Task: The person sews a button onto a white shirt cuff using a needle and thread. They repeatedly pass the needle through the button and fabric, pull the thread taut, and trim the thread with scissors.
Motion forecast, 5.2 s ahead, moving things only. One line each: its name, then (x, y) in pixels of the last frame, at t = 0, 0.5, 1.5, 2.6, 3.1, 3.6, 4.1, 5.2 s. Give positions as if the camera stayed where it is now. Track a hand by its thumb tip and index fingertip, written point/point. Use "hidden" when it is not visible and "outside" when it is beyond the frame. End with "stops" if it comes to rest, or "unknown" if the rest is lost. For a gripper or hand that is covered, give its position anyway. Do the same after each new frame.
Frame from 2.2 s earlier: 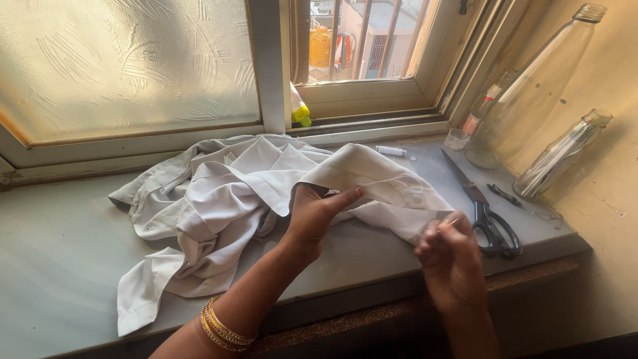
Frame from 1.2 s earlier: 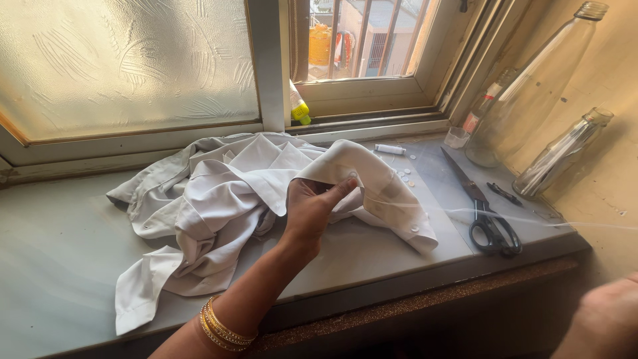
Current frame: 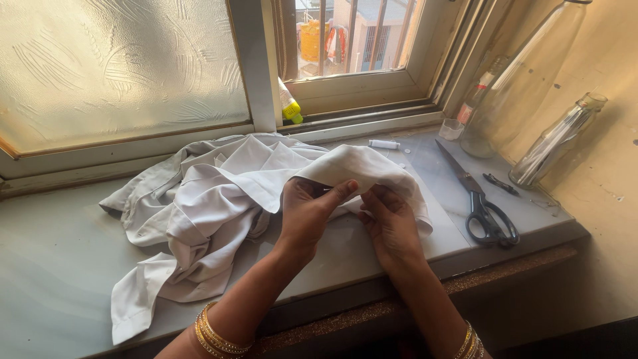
left hand: (354, 185)/(355, 176) (351, 183)/(350, 172) (354, 189)/(352, 179) (349, 186)/(350, 175) (352, 189)/(353, 178) (350, 186)/(350, 173) (354, 186)/(353, 176) (363, 199)/(365, 191)

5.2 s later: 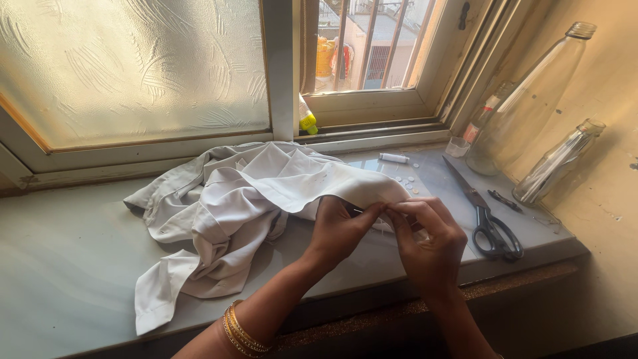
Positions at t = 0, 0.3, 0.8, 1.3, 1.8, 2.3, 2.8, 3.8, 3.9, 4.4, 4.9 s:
white shirt: (271, 204) (273, 203) (273, 203) (272, 203) (278, 203) stops
needle with white thread: (388, 208) (394, 209) (546, 183) (612, 195) (411, 200) (402, 223) (399, 222) (398, 227) (382, 226) (378, 203) (386, 207)
left hand: (384, 206)/(386, 198) (383, 208)/(385, 201) (373, 196)/(374, 189) (346, 178)/(347, 170) (378, 206)/(376, 192) (388, 215)/(387, 203) (388, 214)/(387, 206) (390, 210)/(387, 206) (383, 201)/(386, 204) (375, 190)/(378, 186) (377, 194)/(376, 189)
right hand: (389, 209)/(393, 202) (399, 205)/(404, 208) (589, 192)/(600, 183) outside (416, 206)/(411, 200) (406, 225)/(440, 210) (403, 227)/(431, 208) (403, 230)/(410, 224) (381, 241)/(382, 232) (377, 205)/(369, 204) (383, 204)/(381, 194)

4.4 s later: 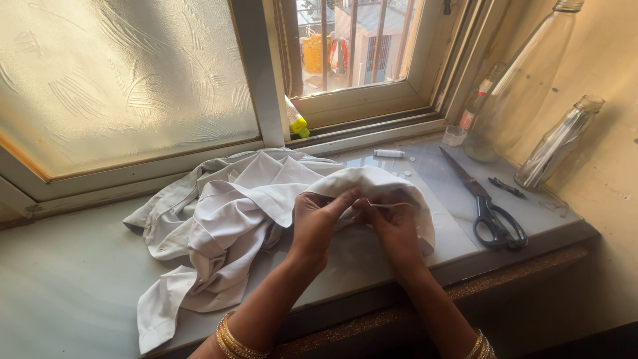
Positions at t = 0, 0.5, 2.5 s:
needle with white thread: (366, 203) (374, 207) (587, 183)
left hand: (357, 192)/(360, 187) (359, 196)/(359, 190) (328, 182)/(333, 183)
right hand: (365, 206)/(358, 205) (370, 204)/(368, 194) outside/(633, 176)

